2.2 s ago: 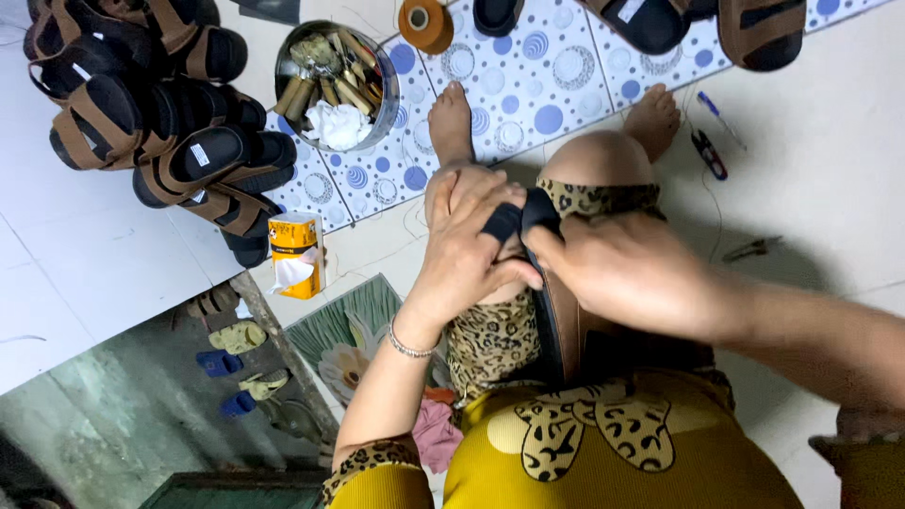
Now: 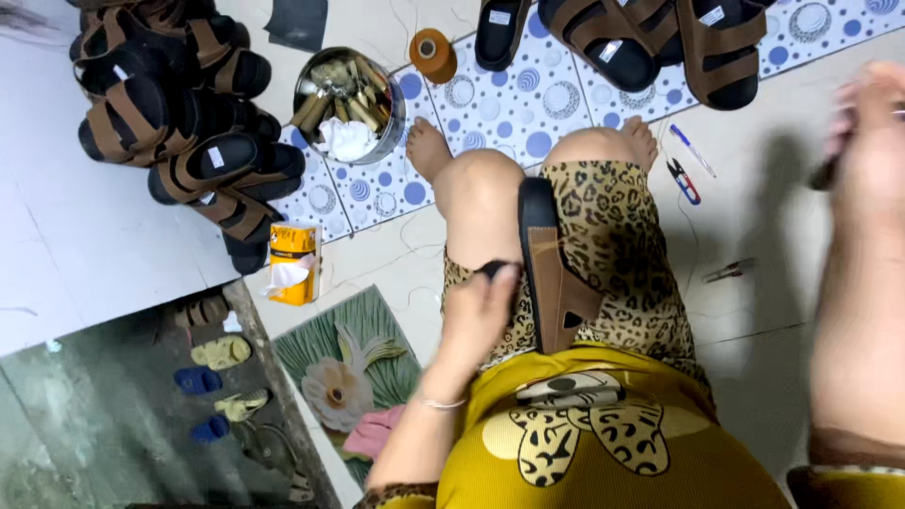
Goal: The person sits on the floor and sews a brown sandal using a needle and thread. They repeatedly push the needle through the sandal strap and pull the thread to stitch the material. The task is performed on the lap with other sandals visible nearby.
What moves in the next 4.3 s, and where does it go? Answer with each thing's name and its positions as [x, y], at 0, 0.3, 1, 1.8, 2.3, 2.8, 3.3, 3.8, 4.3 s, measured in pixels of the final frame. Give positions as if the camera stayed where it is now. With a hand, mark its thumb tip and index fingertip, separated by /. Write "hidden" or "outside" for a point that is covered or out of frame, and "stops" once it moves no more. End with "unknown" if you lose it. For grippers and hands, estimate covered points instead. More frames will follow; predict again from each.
brown sandal with black sole: [554, 269] [542, 274] [537, 268] [541, 266] [546, 262] [549, 257] stops
sewing awl needle: [829, 167] hidden hidden hidden [558, 240] [573, 243] [667, 231] [620, 251] [662, 191]
brown sewing thread: hidden hidden [470, 226] [497, 234] [515, 239] [522, 236] [582, 235] [500, 237] [518, 242]
left hand: [523, 282]/[516, 309] [484, 184]/[486, 180] [410, 185]/[389, 161] [532, 273]/[508, 221] [512, 272]/[518, 263] [504, 256]/[509, 254] [497, 286]/[493, 291] [563, 291]/[569, 288] [499, 255]/[505, 248]
right hand: [851, 89]/[852, 81] [582, 295]/[572, 276] [632, 203]/[645, 186] [573, 269]/[542, 243] [563, 256]/[551, 218] [567, 258]/[555, 223] [638, 254]/[617, 222] [586, 266]/[591, 268] [638, 197]/[628, 201]

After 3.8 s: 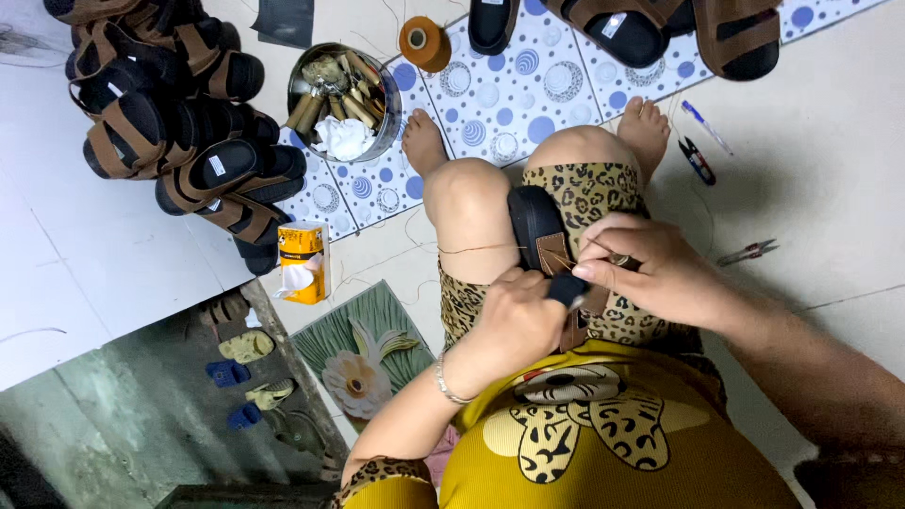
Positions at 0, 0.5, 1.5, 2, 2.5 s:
sewing awl needle: [619, 259] [666, 189] [697, 174] [715, 165] [593, 244]
brown sewing thread: [495, 247] [515, 251] [483, 238] [470, 232] hidden
left hand: [562, 301]/[568, 298] [493, 271]/[498, 262] [448, 104]/[456, 88] [359, 176]/[350, 183] [530, 281]/[512, 196]
right hand: [585, 276]/[590, 276] [640, 196]/[631, 200] [559, 284]/[546, 298] [683, 182]/[680, 130] [619, 273]/[557, 254]

